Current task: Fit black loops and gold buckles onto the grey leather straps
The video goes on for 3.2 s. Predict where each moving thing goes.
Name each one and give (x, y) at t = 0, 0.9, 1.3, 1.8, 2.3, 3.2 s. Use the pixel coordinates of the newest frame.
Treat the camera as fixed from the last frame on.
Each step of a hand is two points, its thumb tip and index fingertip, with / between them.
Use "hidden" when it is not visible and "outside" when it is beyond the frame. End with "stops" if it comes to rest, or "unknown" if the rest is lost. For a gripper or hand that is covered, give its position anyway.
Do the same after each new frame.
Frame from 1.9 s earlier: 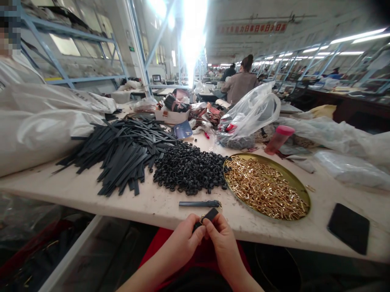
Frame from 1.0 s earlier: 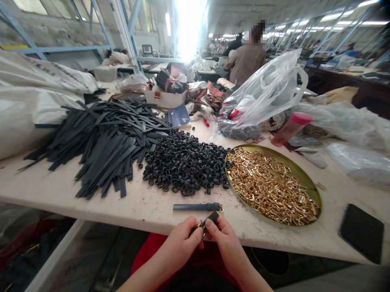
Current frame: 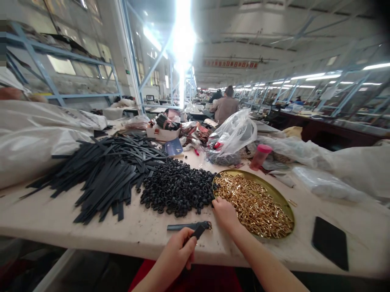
grey leather strap: (196, 234) (191, 227) (193, 231) (190, 251) (188, 271) (195, 286)
gold buckle: (193, 238) (192, 233) (193, 235) (204, 241) (202, 256) hidden
small black loop: hidden (198, 218) (195, 231) hidden hidden hidden
left hand: (195, 238)/(196, 244) (190, 232)/(195, 228) (190, 233)/(189, 227) (196, 253)/(194, 255) (194, 272)/(192, 269) outside/(196, 282)
right hand: (217, 206)/(214, 208) (197, 221)/(197, 227) (199, 221)/(195, 231) (196, 241)/(203, 251) (191, 262)/(196, 259) (198, 285)/(196, 290)

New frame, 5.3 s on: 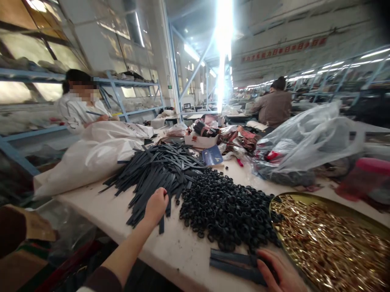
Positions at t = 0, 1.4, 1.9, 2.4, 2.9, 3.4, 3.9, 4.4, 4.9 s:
grey leather strap: hidden (242, 270) outside outside (268, 282) (252, 254) (261, 291) outside outside
gold buckle: hidden hidden hidden hidden hidden (268, 262) (272, 281) outside outside
small black loop: hidden (264, 238) outside hidden hidden hidden hidden hidden hidden
left hand: (169, 196)/(169, 195) (248, 266)/(251, 271) outside outside (268, 287)/outside (260, 264)/(260, 271) outside outside outside
right hand: (262, 266)/(260, 253) (263, 241)/(268, 247) outside/(265, 291) (310, 281)/(304, 276) (321, 259)/(319, 260) (269, 273)/(258, 253) (280, 287)/(272, 275) outside outside

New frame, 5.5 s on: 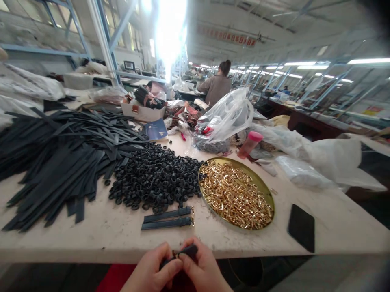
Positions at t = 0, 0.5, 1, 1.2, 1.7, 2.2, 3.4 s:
grey leather strap: (182, 254) (178, 237) (174, 223) (171, 209) (177, 251) (176, 246) (176, 252)
gold buckle: (175, 255) hidden hidden hidden hidden hidden (194, 249)
small black loop: hidden hidden (200, 174) (188, 203) (184, 247) (182, 242) hidden
right hand: (180, 257)/(184, 258) (218, 181)/(217, 182) (202, 177)/(201, 180) (191, 201)/(189, 206) (186, 241)/(178, 242) (185, 237)/(177, 237) (182, 248)/(185, 249)

